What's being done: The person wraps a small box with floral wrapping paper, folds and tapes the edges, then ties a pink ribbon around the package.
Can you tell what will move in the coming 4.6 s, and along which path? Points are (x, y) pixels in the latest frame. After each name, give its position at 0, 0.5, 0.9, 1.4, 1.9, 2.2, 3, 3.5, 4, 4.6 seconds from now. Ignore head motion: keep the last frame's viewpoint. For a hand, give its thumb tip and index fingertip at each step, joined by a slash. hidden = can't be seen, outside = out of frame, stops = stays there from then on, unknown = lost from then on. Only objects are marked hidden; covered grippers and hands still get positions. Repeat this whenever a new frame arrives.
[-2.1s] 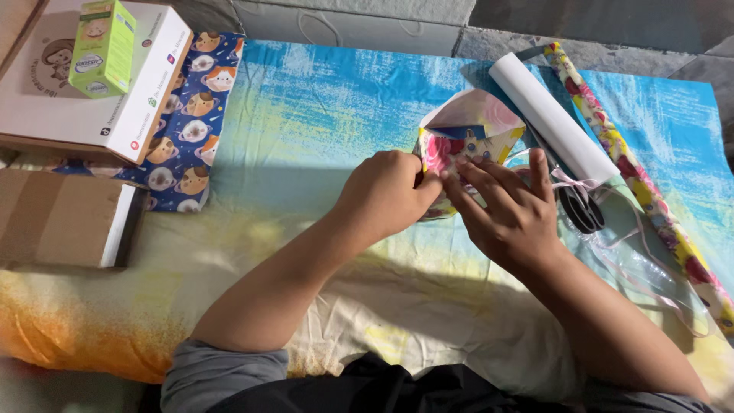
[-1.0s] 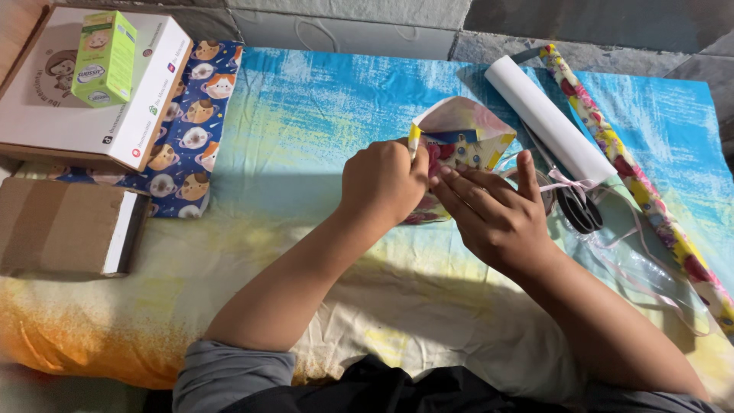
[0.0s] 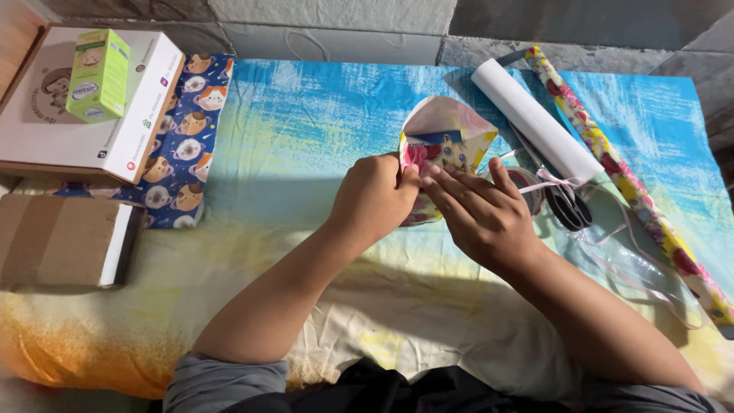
small box in floral wrapping paper: (444, 161) (437, 158) (437, 153) (447, 155) (451, 155) (450, 154) (450, 154) (453, 154) stops
left hand: (420, 165)/(405, 179) (442, 195)/(453, 177) (456, 193)/(459, 178) (437, 197)/(445, 179) (432, 200)/(431, 191) (440, 201)/(437, 192) (460, 200)/(452, 191) (449, 201)/(440, 197) (449, 202)/(445, 194) (447, 208)/(451, 198)
right hand: (453, 194)/(429, 178) (520, 168)/(502, 179) (467, 177)/(486, 116) (454, 192)/(498, 125) (468, 183)/(476, 172) (485, 205)/(488, 156) (465, 183)/(467, 188) (450, 203)/(461, 178) (464, 166)/(472, 176) (475, 210)/(494, 183)

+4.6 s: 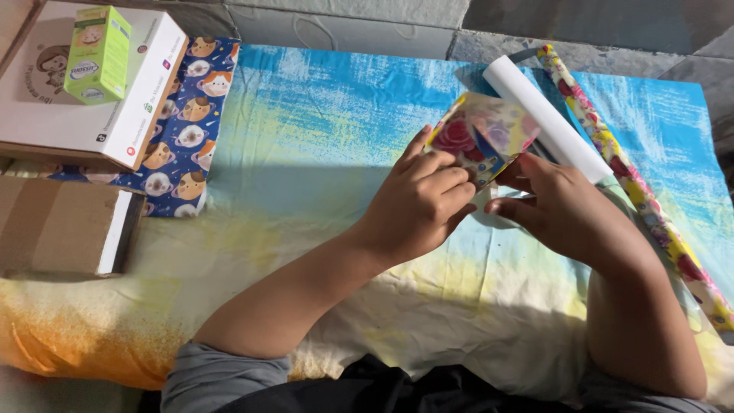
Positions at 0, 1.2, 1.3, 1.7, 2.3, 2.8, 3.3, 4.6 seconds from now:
small box in floral wrapping paper: (474, 147) (457, 152) (456, 151) (455, 154) (455, 155) (456, 155) (457, 154) (463, 159)
left hand: (462, 203)/(467, 194) (445, 164)/(424, 118) (446, 159)/(422, 120) (435, 195)/(421, 111) (460, 191)/(449, 187) (469, 190)/(451, 181) (461, 186)/(434, 154) (457, 189)/(473, 154)
right hand: (489, 207)/(508, 180) (460, 186)/(457, 180) (446, 200)/(455, 172) (455, 186)/(469, 177) (453, 194)/(461, 188) (459, 186)/(458, 182) (474, 184)/(485, 177) (505, 174)/(495, 149)

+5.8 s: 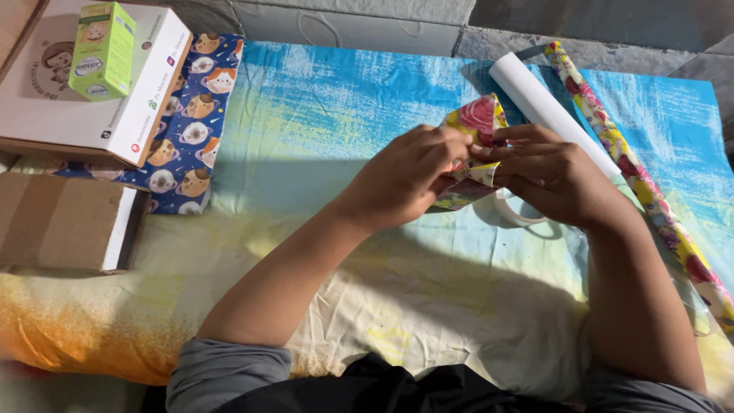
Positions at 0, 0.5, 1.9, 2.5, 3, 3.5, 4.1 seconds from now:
small box in floral wrapping paper: (464, 157) (463, 153) (464, 157) (462, 157) (464, 157) (465, 156) (472, 184)
left hand: (451, 186)/(465, 158) (474, 196)/(477, 186) (463, 190)/(471, 165) (453, 182)/(451, 170) (455, 181)/(455, 163) (457, 183)/(455, 178) (452, 168)/(457, 142)
right hand: (503, 185)/(487, 165) (489, 206)/(476, 168) (482, 183)/(474, 172) (484, 173)/(470, 152) (482, 168)/(480, 148) (482, 185)/(473, 162) (502, 182)/(490, 174)

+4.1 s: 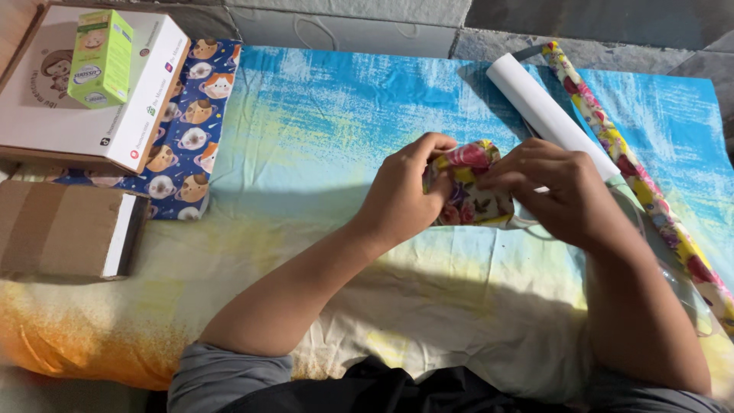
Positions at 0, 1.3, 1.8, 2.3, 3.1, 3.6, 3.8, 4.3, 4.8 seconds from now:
small box in floral wrapping paper: (468, 187) (470, 200) (467, 201) (467, 206) (456, 235) (451, 235) (452, 234) (460, 215) (463, 184)
left hand: (448, 171)/(452, 146) (455, 175)/(465, 164) (449, 173)/(464, 160) (445, 180)/(458, 168) (450, 212)/(453, 189) (447, 203)/(456, 159) (448, 190)/(467, 155) (452, 184)/(452, 163) (458, 168)/(456, 161)
right hand: (498, 185)/(485, 177) (468, 178)/(487, 170) (481, 168)/(511, 138) (475, 180)/(489, 158) (453, 210)/(455, 190) (451, 218)/(446, 193) (451, 212)/(448, 190) (465, 188)/(468, 176) (480, 156)/(482, 154)

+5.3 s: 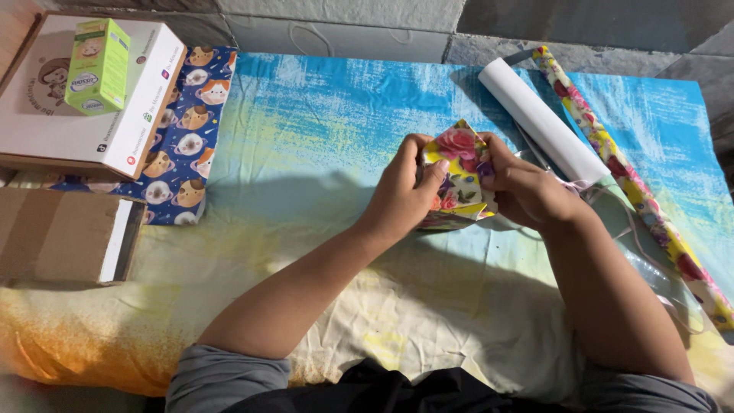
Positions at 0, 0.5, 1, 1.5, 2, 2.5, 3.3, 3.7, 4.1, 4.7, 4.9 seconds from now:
left hand: (444, 163)/(435, 147) (445, 168)/(440, 145) (455, 172)/(452, 163) (457, 191)/(459, 167) (468, 232)/(462, 191) (447, 213)/(472, 183) (464, 219)/(460, 205) (467, 208)/(463, 187) (468, 206)/(441, 199) (469, 179)/(455, 175) (470, 174)/(456, 176)
right hand: (487, 183)/(458, 137) (474, 174)/(486, 130) (494, 185)/(482, 167) (483, 179)/(497, 135) (484, 174)/(491, 128) (505, 149)/(495, 138) (485, 172)/(478, 157) (494, 213)/(474, 189) (491, 206)/(484, 191) (474, 189)/(488, 185) (471, 193)/(485, 186)

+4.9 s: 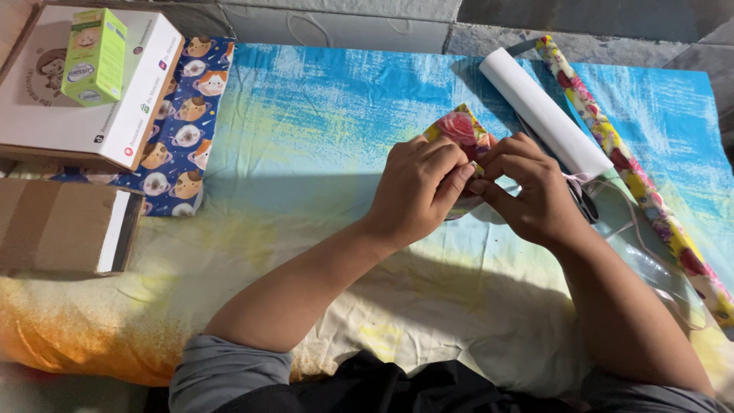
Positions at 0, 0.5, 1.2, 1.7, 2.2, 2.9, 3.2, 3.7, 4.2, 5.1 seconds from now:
small box in floral wrapping paper: (460, 162) (460, 163) (455, 166) (462, 166) (455, 168) (452, 179) (446, 194) (452, 217) (438, 203) (440, 197)
left hand: (471, 170)/(457, 172) (477, 161)/(464, 166) (453, 178)/(443, 156) (455, 182)/(468, 168) (451, 172)/(459, 157) (448, 182)/(446, 148) (462, 159)/(444, 137) (444, 201)/(449, 180) (426, 182)/(442, 175) (443, 150)/(445, 129)
right hand: (472, 189)/(487, 183) (478, 204)/(486, 182) (473, 188)/(490, 180) (481, 181)/(502, 138) (471, 168)/(493, 117) (469, 181)/(460, 155) (456, 203)/(452, 170) (440, 225)/(441, 186) (447, 217)/(444, 177) (448, 215)/(440, 176)

